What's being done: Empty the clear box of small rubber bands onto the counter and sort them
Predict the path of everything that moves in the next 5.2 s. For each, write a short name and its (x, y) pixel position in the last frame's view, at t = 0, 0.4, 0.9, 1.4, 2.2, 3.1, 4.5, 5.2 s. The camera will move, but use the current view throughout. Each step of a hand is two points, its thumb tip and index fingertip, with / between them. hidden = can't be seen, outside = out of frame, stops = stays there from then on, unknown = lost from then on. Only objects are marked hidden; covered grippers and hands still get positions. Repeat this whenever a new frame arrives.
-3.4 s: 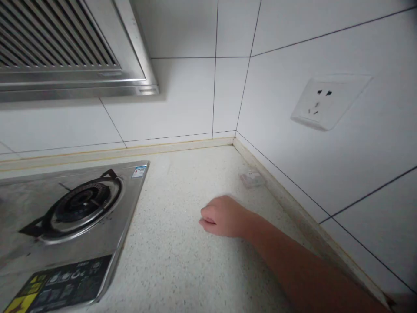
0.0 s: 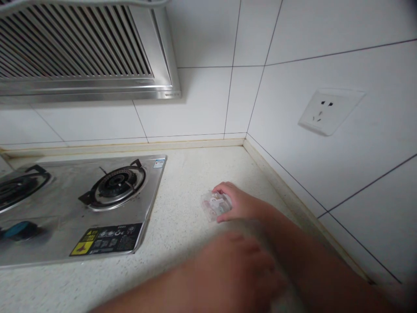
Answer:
clear plastic box with hinged lid: (216, 204) (216, 194) (213, 192) (214, 191) (214, 195) (211, 198) (215, 195) (212, 189)
right hand: (220, 223)/(214, 194) (216, 209)/(218, 186) (218, 204)/(216, 184) (217, 201)/(212, 186) (217, 206)/(209, 191) (216, 204)/(209, 193) (225, 183)/(228, 178) (223, 201)/(217, 178)

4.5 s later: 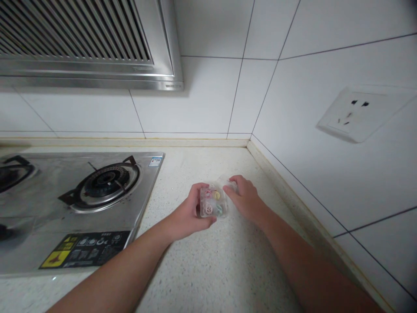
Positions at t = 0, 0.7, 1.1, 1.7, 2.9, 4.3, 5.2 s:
clear plastic box with hinged lid: (215, 201) (212, 195) (217, 195) (219, 203) (217, 204) (231, 183) (228, 185)
bunch of small colored rubber bands: (213, 201) (208, 194) (215, 195) (216, 203) (204, 216) (210, 219) (206, 219)
left hand: (214, 219)/(209, 190) (211, 205)/(203, 181) (216, 210)/(209, 182) (197, 187)/(202, 176) (196, 184)/(206, 179) (220, 232)/(217, 203) (201, 214)/(211, 214)
right hand: (226, 188)/(229, 182) (223, 208)/(217, 182) (221, 210)/(219, 179) (219, 217)/(212, 185) (213, 224)/(207, 190) (233, 179)/(233, 174) (228, 181)/(228, 176)

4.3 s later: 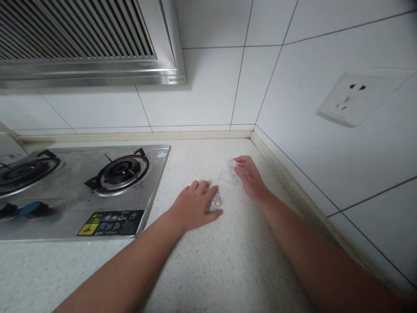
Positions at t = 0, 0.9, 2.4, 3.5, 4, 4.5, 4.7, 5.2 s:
left hand: (223, 213)/(220, 188) (205, 197)/(214, 197) (205, 198)/(206, 199) (209, 202)/(212, 203) (205, 194)/(215, 192) (219, 209)/(216, 197) (213, 203)/(215, 201) (215, 195)/(220, 188)
right hand: (235, 167)/(235, 162) (230, 169)/(231, 164) (235, 163)/(232, 164) (231, 166)/(227, 166) stops

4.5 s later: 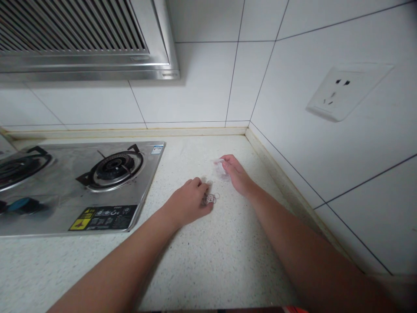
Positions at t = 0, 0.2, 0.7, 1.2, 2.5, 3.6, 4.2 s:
clear plastic box with hinged lid: (221, 169) (220, 169) (220, 169) (220, 170) (220, 170) (222, 169) (227, 163)
left hand: (212, 203)/(210, 192) (207, 197)/(209, 196) (207, 190)/(213, 183) (203, 205)/(216, 199) (198, 203)/(209, 184) (205, 197)/(210, 196) (236, 223)/(240, 196)
right hand: (223, 163)/(220, 162) (222, 163)/(220, 163) (222, 164)/(220, 163) (221, 164)/(219, 163) (221, 164)/(219, 164) (224, 160)/(221, 162) (236, 153)/(226, 156)

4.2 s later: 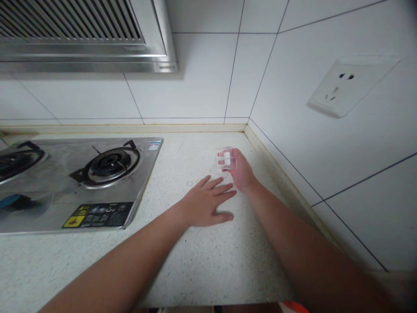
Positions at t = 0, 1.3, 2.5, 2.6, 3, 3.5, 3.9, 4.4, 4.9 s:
bunch of small colored rubber bands: hidden (214, 191) hidden hidden hidden (159, 183) (157, 180) (158, 183) (158, 185)
left hand: (233, 220)/(238, 193) (214, 198)/(219, 196) (195, 189)/(188, 169) (190, 188)/(184, 169) (179, 184)/(177, 168) (184, 231)/(175, 199) (187, 210)/(178, 185) (182, 193)/(175, 173) (161, 176)/(166, 178)
right hand: (234, 150)/(224, 153) (230, 152)/(223, 156) (230, 151)/(223, 155) (229, 151)/(223, 155) (229, 152)/(222, 156) (226, 153)/(221, 157) stops

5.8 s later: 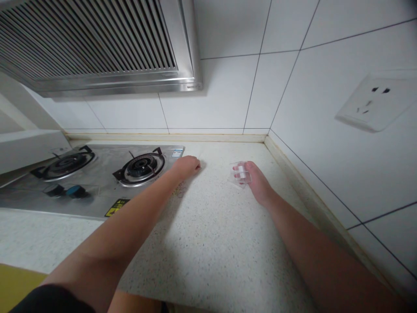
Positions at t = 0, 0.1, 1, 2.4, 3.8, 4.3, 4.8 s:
left hand: (199, 168)/(198, 169) (197, 169)/(196, 169) (192, 172)/(190, 172) (178, 188)/(181, 188) (190, 194)/(194, 186) (188, 188)/(192, 182) (183, 191)/(186, 177)

